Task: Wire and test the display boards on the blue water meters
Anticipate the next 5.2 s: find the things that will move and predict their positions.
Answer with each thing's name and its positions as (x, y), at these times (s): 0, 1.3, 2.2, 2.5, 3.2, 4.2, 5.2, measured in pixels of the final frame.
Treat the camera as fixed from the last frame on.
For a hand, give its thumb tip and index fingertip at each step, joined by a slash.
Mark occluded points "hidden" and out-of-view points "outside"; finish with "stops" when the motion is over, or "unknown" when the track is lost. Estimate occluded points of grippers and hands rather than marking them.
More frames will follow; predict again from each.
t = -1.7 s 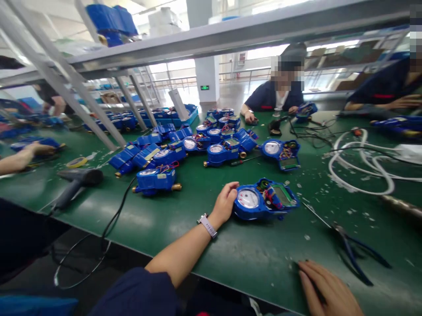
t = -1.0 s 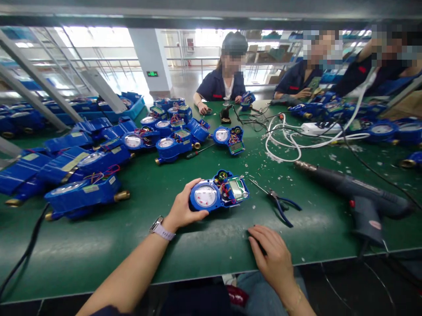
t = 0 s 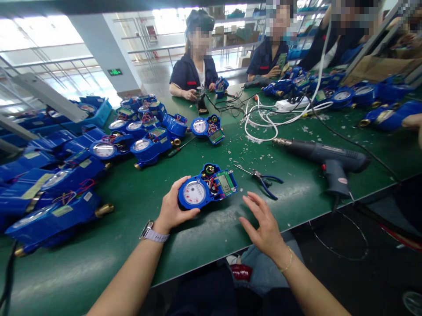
display board in blue holder: (226, 183) (229, 189) (229, 208) (223, 210) (225, 206) (217, 206) (218, 206)
left hand: (199, 208)/(187, 177) (203, 215)/(192, 181) (205, 217)/(197, 183) (198, 205)/(191, 177) (197, 202)/(188, 176) (211, 218)/(208, 198) (204, 211)/(204, 199)
right hand: (242, 215)/(241, 197) (228, 201)/(238, 174) (230, 216)/(236, 199) (232, 228)/(237, 207) (232, 218)/(233, 197) (228, 222)/(228, 200) (229, 219)/(228, 200)

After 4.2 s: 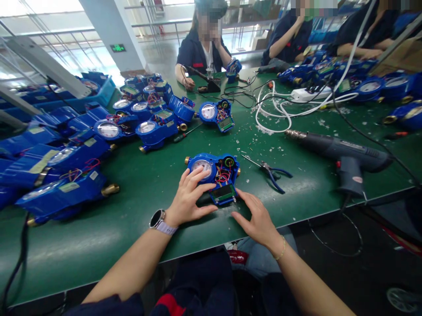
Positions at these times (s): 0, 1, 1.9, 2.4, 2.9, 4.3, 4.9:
display board in blue holder: (224, 195) (224, 195) (228, 191) (228, 190) (230, 189) (240, 183) (239, 184)
left hand: (216, 207)/(214, 186) (209, 199)/(210, 187) (210, 191)/(214, 187) (210, 189)/(214, 187) (215, 194)/(215, 186) (230, 191)/(229, 182) (227, 189)/(230, 180)
right hand: (233, 211)/(235, 190) (234, 209)/(234, 190) (239, 198)/(236, 190) (239, 194)/(236, 189) (241, 191)/(236, 188) (240, 195)/(243, 180) (240, 196)/(239, 185)

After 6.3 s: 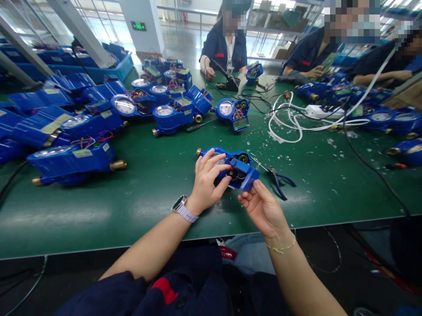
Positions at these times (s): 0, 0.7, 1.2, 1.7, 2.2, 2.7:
blue water meter: (224, 163) (225, 165) (221, 169) (217, 170) stops
display board in blue holder: (247, 178) (220, 187) (226, 205) (223, 211) stops
left hand: (229, 176)/(230, 168) (220, 188)/(223, 185) (221, 220)/(233, 195) (224, 210)/(229, 194) (226, 208)/(223, 195) (223, 200)/(223, 193)
right hand: (253, 181)/(251, 182) (232, 201)/(221, 196) (228, 228)/(221, 223) (231, 221)/(236, 201) (234, 211)/(231, 199) (238, 212)/(234, 201)

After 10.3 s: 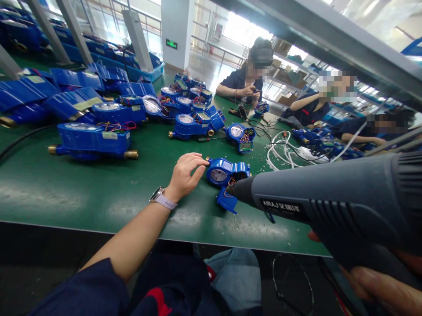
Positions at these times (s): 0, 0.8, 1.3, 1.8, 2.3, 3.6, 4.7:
dark gray heat gun: hidden hidden (344, 223) (341, 216) (337, 207) stops
left hand: (205, 166)/(208, 166) (216, 181)/(217, 176) (222, 198)/(226, 191) (228, 200)/(228, 193) (231, 194)/(226, 194) (226, 190)/(223, 190) (231, 187)/(223, 190)

